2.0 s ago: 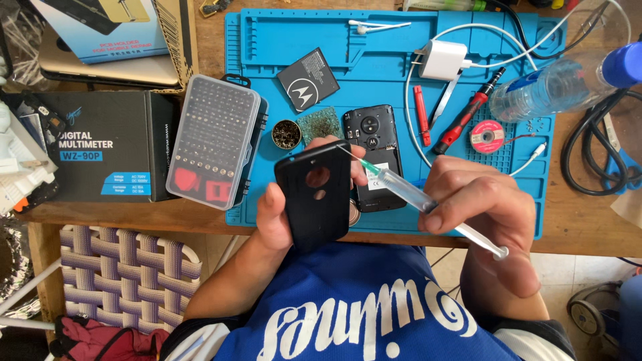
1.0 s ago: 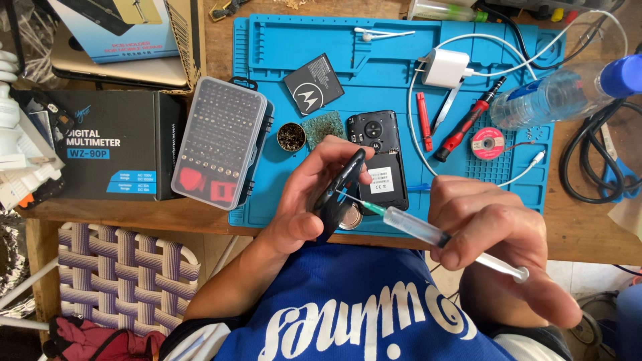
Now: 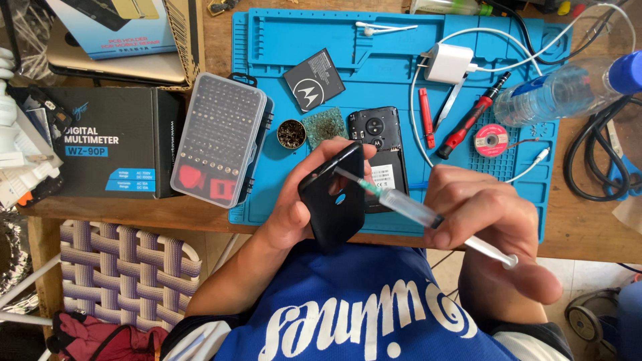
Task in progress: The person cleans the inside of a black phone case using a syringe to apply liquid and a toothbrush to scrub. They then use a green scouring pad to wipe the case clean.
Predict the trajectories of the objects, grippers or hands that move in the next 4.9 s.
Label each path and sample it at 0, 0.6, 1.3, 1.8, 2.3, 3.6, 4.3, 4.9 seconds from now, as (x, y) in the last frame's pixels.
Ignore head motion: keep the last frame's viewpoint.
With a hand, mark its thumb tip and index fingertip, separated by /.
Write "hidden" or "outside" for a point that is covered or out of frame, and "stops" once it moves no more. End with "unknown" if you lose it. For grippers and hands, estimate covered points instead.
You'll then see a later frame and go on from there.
black phone case: (334, 197) (299, 170) (293, 169) (289, 167) (284, 168) (324, 152) (323, 167) (351, 218)
clear syringe with green needle hub: (431, 220) (432, 279) (434, 264) (448, 250) (451, 241) (424, 233) (463, 227) (439, 253)
left hand: (300, 215)/(361, 158) (230, 162)/(291, 117) (221, 160)/(284, 118) (218, 157)/(284, 118) (215, 157)/(283, 118) (286, 182)/(279, 133) (285, 179)/(292, 131) (336, 221)/(369, 155)
right hand: (555, 297)/(442, 243) (558, 357)/(443, 307) (566, 343)/(447, 286) (583, 329)/(457, 274) (584, 314)/(459, 265) (512, 310)/(425, 260) (565, 323)/(470, 250) (577, 354)/(447, 281)

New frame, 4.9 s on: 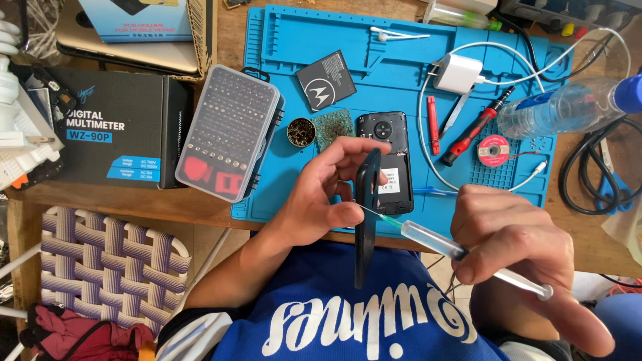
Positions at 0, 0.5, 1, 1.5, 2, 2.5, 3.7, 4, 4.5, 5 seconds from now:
black phone case: (366, 217) (367, 216) (373, 212) (374, 205) (374, 222) (314, 177) (328, 172) (321, 173) stops
clear syringe with green needle hub: (459, 252) (458, 242) (468, 240) (479, 246) (485, 239) (429, 217) (419, 232) (416, 240) (426, 247) (433, 258)
left hand: (357, 217)/(384, 156) (352, 219)/(386, 156) (370, 233)/(390, 159) (363, 249)/(395, 164) (355, 266)/(396, 177) (276, 145)/(333, 136) (286, 148)/(340, 138) (281, 147)/(332, 139) (277, 148)/(331, 138) (276, 149)/(327, 136)
right hand: (605, 347)/(461, 280) (611, 330)/(468, 265) (629, 321)/(476, 262) (639, 313)/(491, 267) outside/(501, 261) (583, 274)/(451, 235) (606, 256)/(442, 253) (599, 270)/(438, 263) (608, 275)/(447, 272) (612, 289)/(453, 284)

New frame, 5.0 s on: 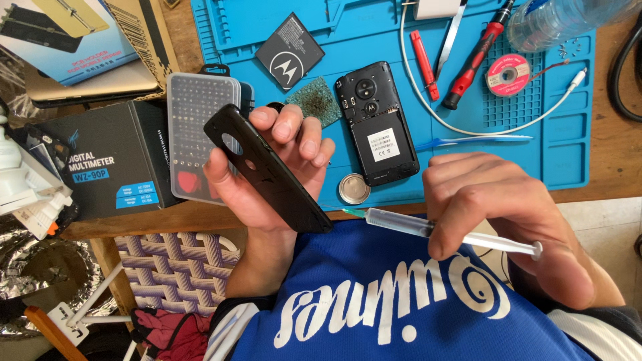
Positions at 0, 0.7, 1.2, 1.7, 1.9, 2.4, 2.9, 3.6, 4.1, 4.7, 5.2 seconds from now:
black phone case: (268, 170) (277, 167) (238, 176) (218, 178) (239, 171) (266, 165) (306, 165) (263, 159) (264, 152) (309, 170) (334, 165)
clear syringe with green needle hub: (431, 229) (452, 165) (434, 153) stops
blue and white toothbrush: (469, 139) (469, 139) (469, 139) (469, 139) (469, 139) (469, 139) (491, 142) (574, 151) (410, 165) (391, 201) (400, 216)
left hand: (218, 157)/(265, 129) (187, 166)/(275, 112) (156, 188)/(234, 123) (144, 197)/(216, 124) (164, 201)/(231, 124) (198, 210)/(262, 121) (238, 203)/(293, 114) (177, 178)/(238, 100) (171, 150)/(254, 70) (233, 143)/(332, 104) (317, 136)/(363, 102)
right hand: (582, 288)/(439, 264) (478, 250)/(435, 181) (546, 298)/(566, 198) outside (465, 165)/(469, 161) (465, 151)/(476, 132) (542, 148)/(550, 145) (616, 174)/(621, 159) (421, 184)/(419, 175) (397, 214)/(423, 216) (403, 231)/(386, 227)

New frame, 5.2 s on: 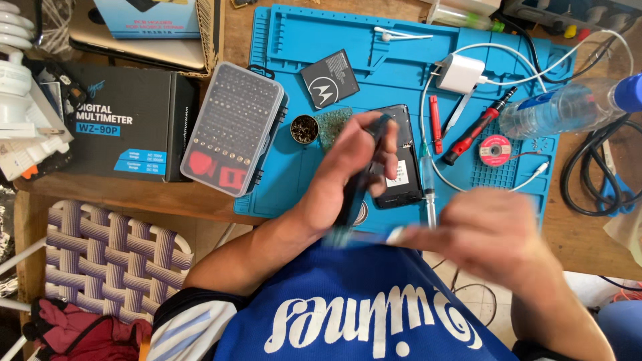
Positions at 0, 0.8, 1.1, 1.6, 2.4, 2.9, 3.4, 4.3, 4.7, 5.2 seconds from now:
black phone case: (361, 175) (371, 180) (369, 178) (400, 201) (390, 160) (398, 174) (379, 184) (365, 205) (372, 208) (371, 205)
blue and white toothbrush: (396, 237) (408, 241) (410, 229) (433, 175) (447, 191) (502, 175) (481, 184) (421, 188) (413, 198) (423, 195)
left hand: (365, 146)/(392, 133) (380, 143)/(396, 138) (375, 147)/(395, 138) (420, 209)/(431, 168) (380, 208)/(396, 142) (381, 236)/(405, 157) (370, 248)/(394, 157) (347, 265)/(404, 189) (346, 263)/(407, 185) (336, 251)/(394, 180)
right hand: (409, 243)/(395, 237) (430, 248)/(421, 243) (420, 238)/(432, 236) (434, 199)/(430, 179) (468, 203)/(464, 200) (524, 195)/(518, 181) (502, 209)/(497, 185) (440, 204)/(428, 194) (436, 211)/(419, 199) (444, 210)/(431, 193)

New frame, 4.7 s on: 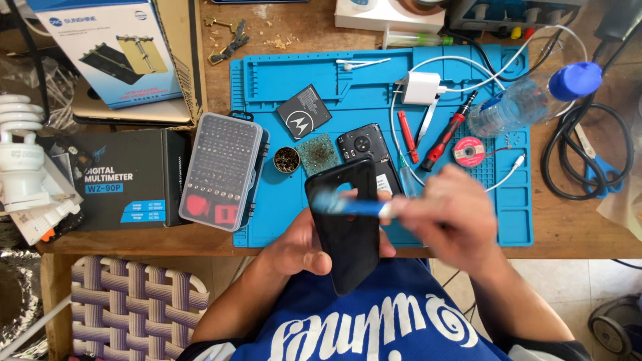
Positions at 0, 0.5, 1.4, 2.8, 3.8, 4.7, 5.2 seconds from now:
black phone case: (344, 225) (343, 222) (358, 227) (306, 192) (340, 189) (340, 254) (365, 231)
blue and white toothbrush: (385, 210) (391, 207) (446, 187) (391, 243) (413, 187) (457, 245) (467, 175)
left hand: (324, 278)/(374, 199) (316, 268)/(362, 196) (332, 260)/(382, 207) (282, 235)/(348, 171) (321, 192)/(346, 179) (321, 248)/(344, 259) (349, 234)/(366, 232)
right hand: (405, 218)/(389, 210) (413, 217)/(400, 202) (447, 201)/(443, 188) (411, 250)/(402, 244) (437, 198)/(440, 185) (467, 250)/(442, 236) (478, 188)/(471, 172)

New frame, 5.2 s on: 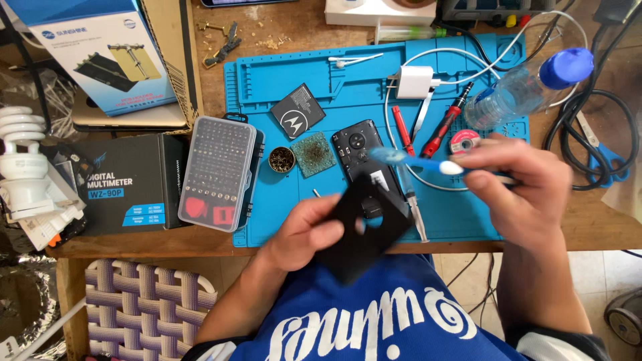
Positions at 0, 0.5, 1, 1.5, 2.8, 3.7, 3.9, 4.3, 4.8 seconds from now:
black phone case: (359, 228) (355, 194) (329, 177) (331, 173) (349, 180) (354, 184) (353, 184) (339, 178) (298, 181)
clear syringe with green needle hub: (411, 198) (411, 198) (411, 198) (411, 198) (446, 183) (434, 181) (434, 180) (421, 195) (410, 183)
blue and white toothbrush: (449, 167) (429, 165) (419, 175) (384, 169) stops
left hand: (343, 231)/(361, 228) (344, 204)/(346, 205) (318, 191)/(330, 176) (323, 193)/(332, 174) (337, 194)/(347, 187) (342, 197)/(352, 187) (342, 198)/(350, 191) (328, 189)/(340, 169) (289, 198)/(292, 183)
right hand: (471, 181)/(464, 164) (444, 180)/(443, 170) (424, 197)/(420, 185) (407, 208)/(417, 172) (439, 192)/(462, 185) (428, 185)/(445, 185) (429, 185)/(445, 184) (417, 203)/(424, 199) (405, 194)/(416, 189)

